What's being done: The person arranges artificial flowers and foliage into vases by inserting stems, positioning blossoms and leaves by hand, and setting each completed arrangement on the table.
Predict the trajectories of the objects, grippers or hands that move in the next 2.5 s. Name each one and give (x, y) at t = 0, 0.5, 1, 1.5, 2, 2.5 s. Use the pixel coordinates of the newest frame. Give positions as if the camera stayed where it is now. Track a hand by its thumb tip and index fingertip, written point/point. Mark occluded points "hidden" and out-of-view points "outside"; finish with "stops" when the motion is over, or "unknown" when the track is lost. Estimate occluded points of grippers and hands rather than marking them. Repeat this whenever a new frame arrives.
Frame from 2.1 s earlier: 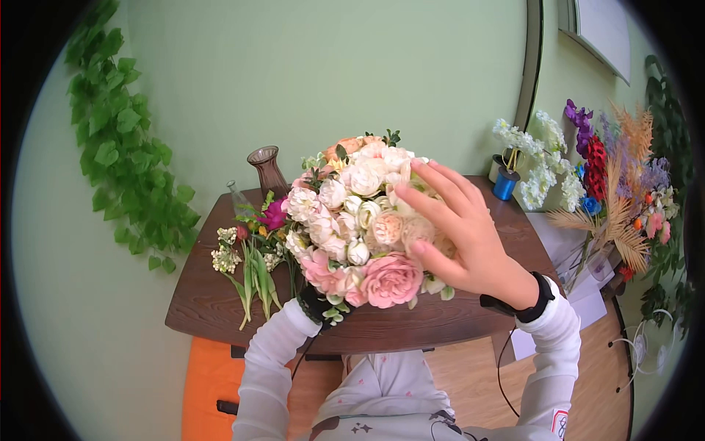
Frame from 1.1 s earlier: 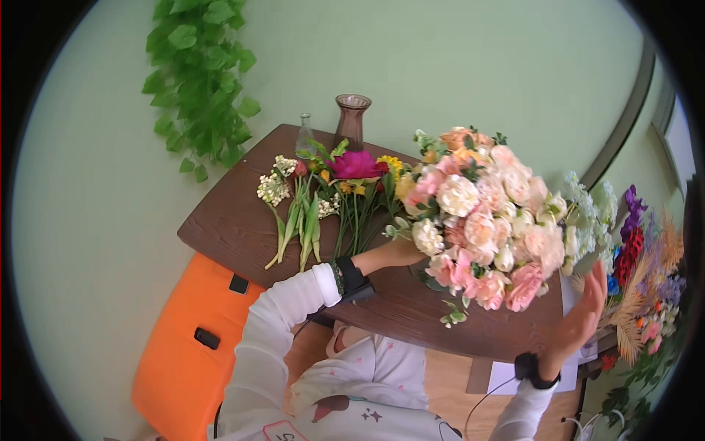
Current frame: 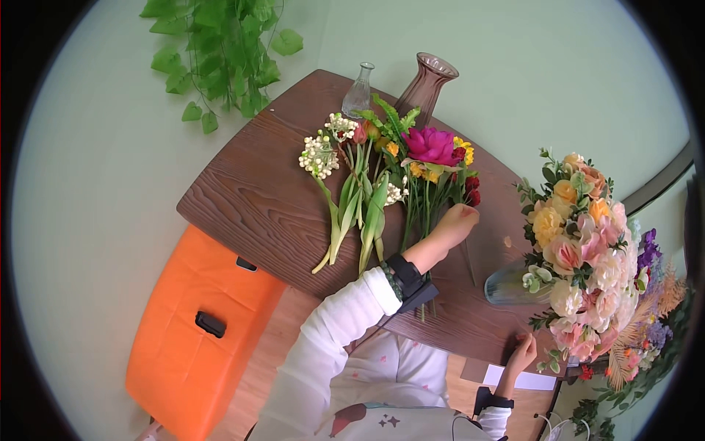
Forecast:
large white berry sprig: (318, 158) (318, 158) (318, 158) (318, 158) (325, 142) (502, 95)
left hand: (476, 217)/(477, 214) (475, 222)/(475, 221) (448, 197)/(440, 183) (433, 149)/(420, 128) (350, 146)/(348, 134) (509, 200)/(503, 160)
right hand: (530, 334)/(519, 338) (530, 337)/(521, 340) (516, 341)/(522, 336) (527, 338)/(527, 334) stops

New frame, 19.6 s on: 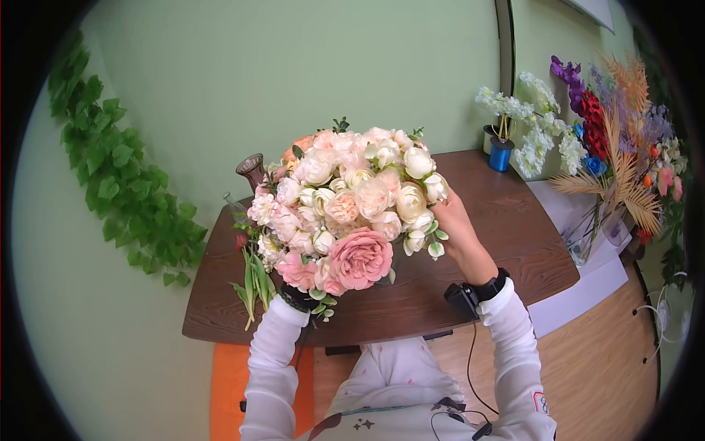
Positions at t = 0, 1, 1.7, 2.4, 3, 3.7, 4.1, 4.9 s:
pink and cream bouquet in glass vase: (344, 212) (344, 212) (367, 210) (377, 207) (389, 195) (390, 185) stops
right hand: (417, 193)/(423, 191) (386, 239)/(378, 210) (424, 290)/(420, 281) (396, 271)/(396, 258) (407, 260)/(406, 247) (403, 248)/(402, 234) (390, 231)/(387, 217) (403, 236)/(398, 223)

